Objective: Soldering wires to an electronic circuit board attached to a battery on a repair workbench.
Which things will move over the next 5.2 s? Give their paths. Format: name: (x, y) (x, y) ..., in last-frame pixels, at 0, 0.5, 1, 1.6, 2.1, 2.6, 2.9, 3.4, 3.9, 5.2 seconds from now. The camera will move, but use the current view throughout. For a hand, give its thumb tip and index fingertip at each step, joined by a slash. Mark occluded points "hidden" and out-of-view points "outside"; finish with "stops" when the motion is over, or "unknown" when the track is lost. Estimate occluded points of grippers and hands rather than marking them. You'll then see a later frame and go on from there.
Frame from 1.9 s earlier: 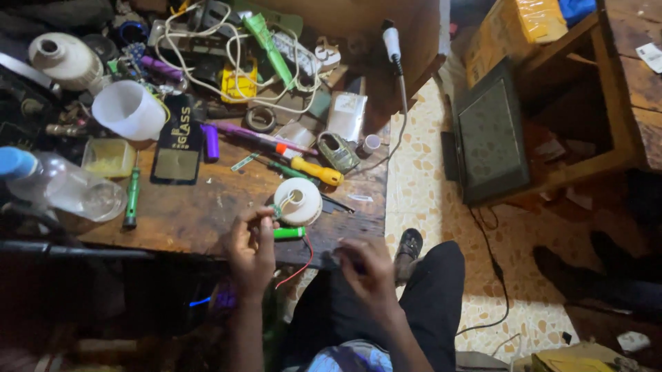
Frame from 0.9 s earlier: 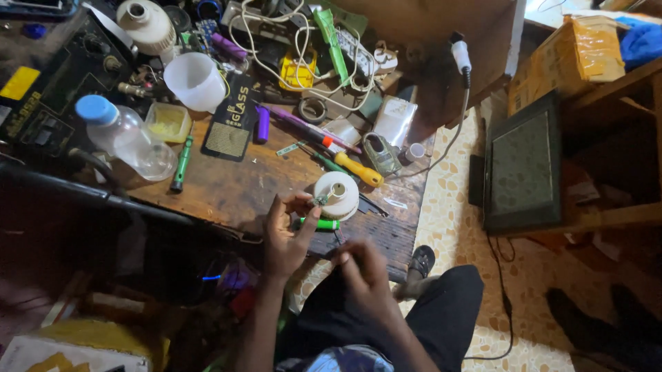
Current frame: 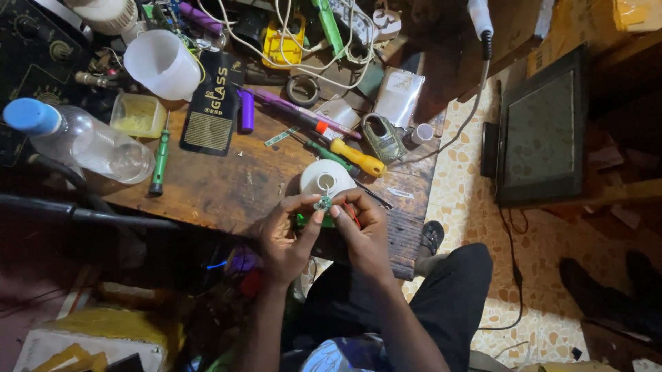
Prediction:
left hand: (322, 210)/(319, 195) (321, 209)/(317, 193) (322, 210)/(318, 193) (317, 211)/(313, 191) (350, 257)/(348, 247) (361, 239)/(362, 235) (360, 237)/(362, 235) (361, 241)/(360, 237) (355, 241)/(362, 235) (360, 245)/(360, 244)
right hand: (330, 207)/(330, 201) (328, 205)/(331, 196) (331, 207)/(334, 191) (353, 210)/(351, 205) (375, 232)/(378, 228) (399, 188)/(397, 172) (412, 140)/(415, 145) (385, 148)/(402, 170) (381, 224)/(388, 235) (470, 30)/(488, 9)

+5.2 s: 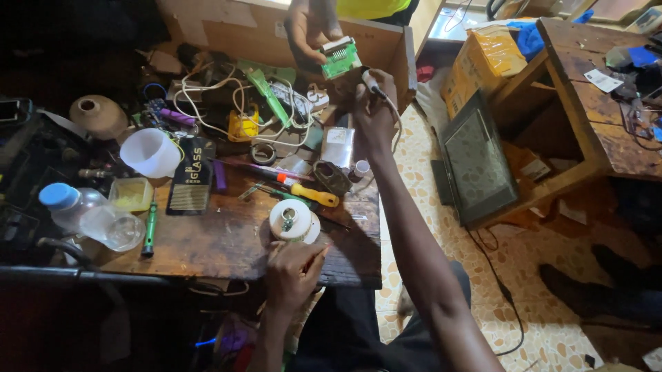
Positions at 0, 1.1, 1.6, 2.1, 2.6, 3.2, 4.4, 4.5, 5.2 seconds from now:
soldering iron with translucent handle: (370, 83) (418, 191) (392, 295) (383, 292) (382, 301) (375, 303) stops
left hand: (325, 250)/(325, 249) (323, 250)/(321, 247) (315, 253)/(314, 249) (315, 261)/(313, 259) (310, 260)/(309, 254) stops
right hand: (360, 86)/(367, 74) (411, 182)/(414, 187) (387, 298)/(397, 290) (373, 292)/(384, 282) (371, 299)/(380, 296) (366, 302)/(372, 293) stops

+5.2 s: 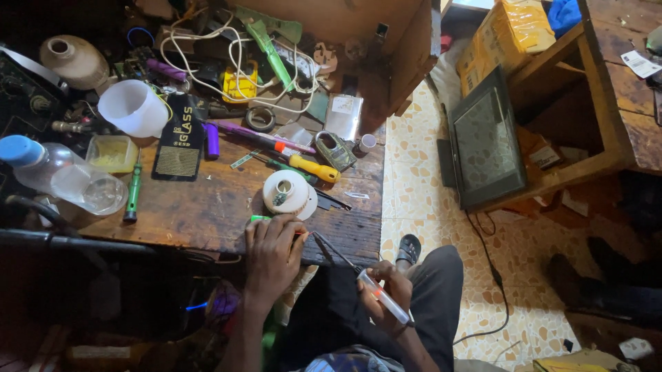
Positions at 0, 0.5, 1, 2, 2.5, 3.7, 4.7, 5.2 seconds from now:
soldering iron with translucent handle: (372, 287) (373, 288) (371, 287) (371, 287) (368, 286) (389, 293) (332, 285) (336, 295)
small silver blade: (357, 194) (357, 194) (357, 194) (357, 194) (357, 194) (357, 194) (357, 194) (376, 191)
left hand: (306, 235)/(304, 230) (305, 234)/(303, 232) (304, 233)/(302, 230) (308, 232)/(305, 229) (308, 232)/(305, 229) (300, 237)/(294, 230) (327, 299)/(334, 306) (332, 311)/(341, 328)
right hand: (359, 282)/(370, 276) (362, 283)/(373, 281) (360, 283)/(371, 280) (360, 283)/(372, 279) (359, 282)/(370, 280) (382, 290)/(390, 284) (385, 294)/(387, 286) (374, 190)/(381, 186)

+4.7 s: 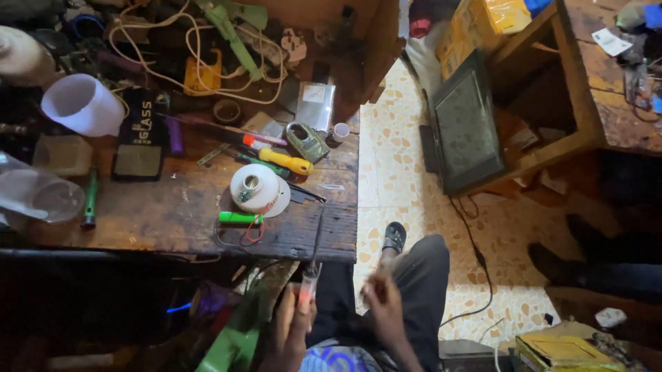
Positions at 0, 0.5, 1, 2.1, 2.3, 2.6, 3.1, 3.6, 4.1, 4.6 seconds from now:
small silver blade: (331, 187) (350, 185) (336, 245) hidden hidden hidden (336, 205) (338, 205) (340, 204) hidden
left hand: (303, 299)/(312, 305) (310, 309)/(322, 326) (309, 308)/(323, 308) (319, 306)/(326, 299) (317, 302)/(320, 296) (316, 303)/(322, 297) (305, 304)/(315, 296) (314, 306)/(299, 290) (313, 303)/(315, 298) (318, 302)/(313, 289)
right hand: (366, 287)/(368, 278) (348, 184)/(356, 180) (342, 247)/(342, 240) (360, 219)/(350, 217) (339, 223)/(333, 225) (347, 213)/(341, 215) (347, 209)/(347, 212) (356, 215)/(353, 218) (355, 209)/(353, 211) (360, 188)/(363, 194)

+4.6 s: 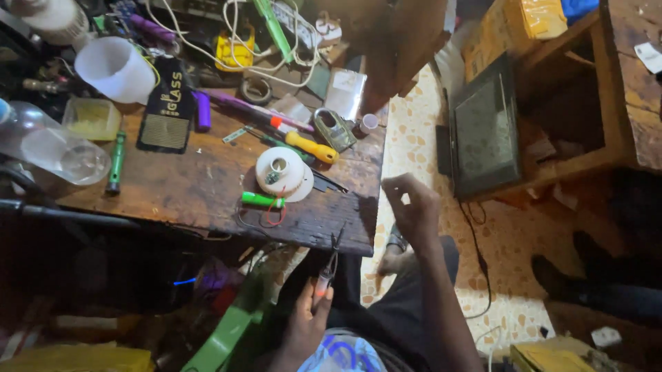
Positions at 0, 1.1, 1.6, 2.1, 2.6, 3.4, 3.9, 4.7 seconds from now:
soldering iron with translucent handle: (324, 279) (393, 267) (418, 259) (373, 260) (362, 274) (359, 273) (360, 270) (366, 271)
left hand: (329, 293)/(324, 280) (397, 279)/(405, 285) (284, 221)/(275, 215) (287, 219)/(291, 214) (293, 218)/(288, 220) stops
right hand: (386, 185)/(388, 191) (388, 321)/(374, 289) (424, 268)/(426, 257) (358, 254)/(375, 255) (349, 269)/(363, 269) (345, 269)/(357, 266) (349, 270)/(360, 263) (351, 266)/(363, 261)

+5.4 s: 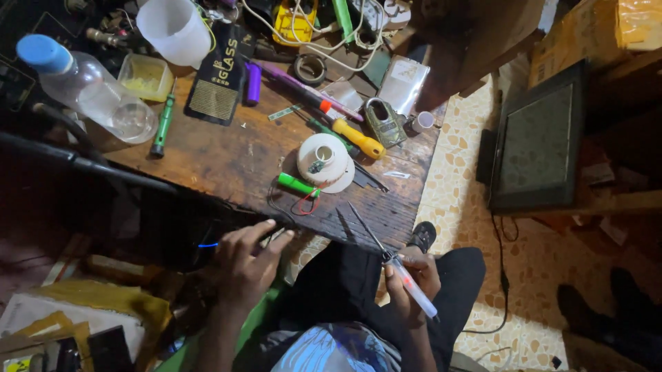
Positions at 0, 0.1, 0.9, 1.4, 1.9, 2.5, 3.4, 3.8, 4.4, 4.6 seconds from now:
soldering iron with translucent handle: (400, 273) (403, 274) (404, 272) (398, 277) (395, 275) (396, 275) (397, 273) (397, 274) (490, 170) (530, 62)
left hand: (275, 239)/(291, 234) (288, 241)/(301, 233) (318, 224)/(321, 216) (325, 217)/(324, 212) (323, 217)/(323, 211) (324, 214)/(323, 210) (324, 212)/(323, 210) (324, 213)/(323, 210) (328, 216)/(326, 213) (328, 217)/(326, 215)
right hand: (390, 268)/(403, 267) (389, 266)/(403, 268) (391, 267)/(404, 264) (383, 272)/(394, 264) (381, 270)/(392, 263) (380, 269)/(391, 261) (382, 268)/(392, 262) (380, 268)/(391, 261) (477, 157)/(487, 169) (519, 50)/(537, 56)

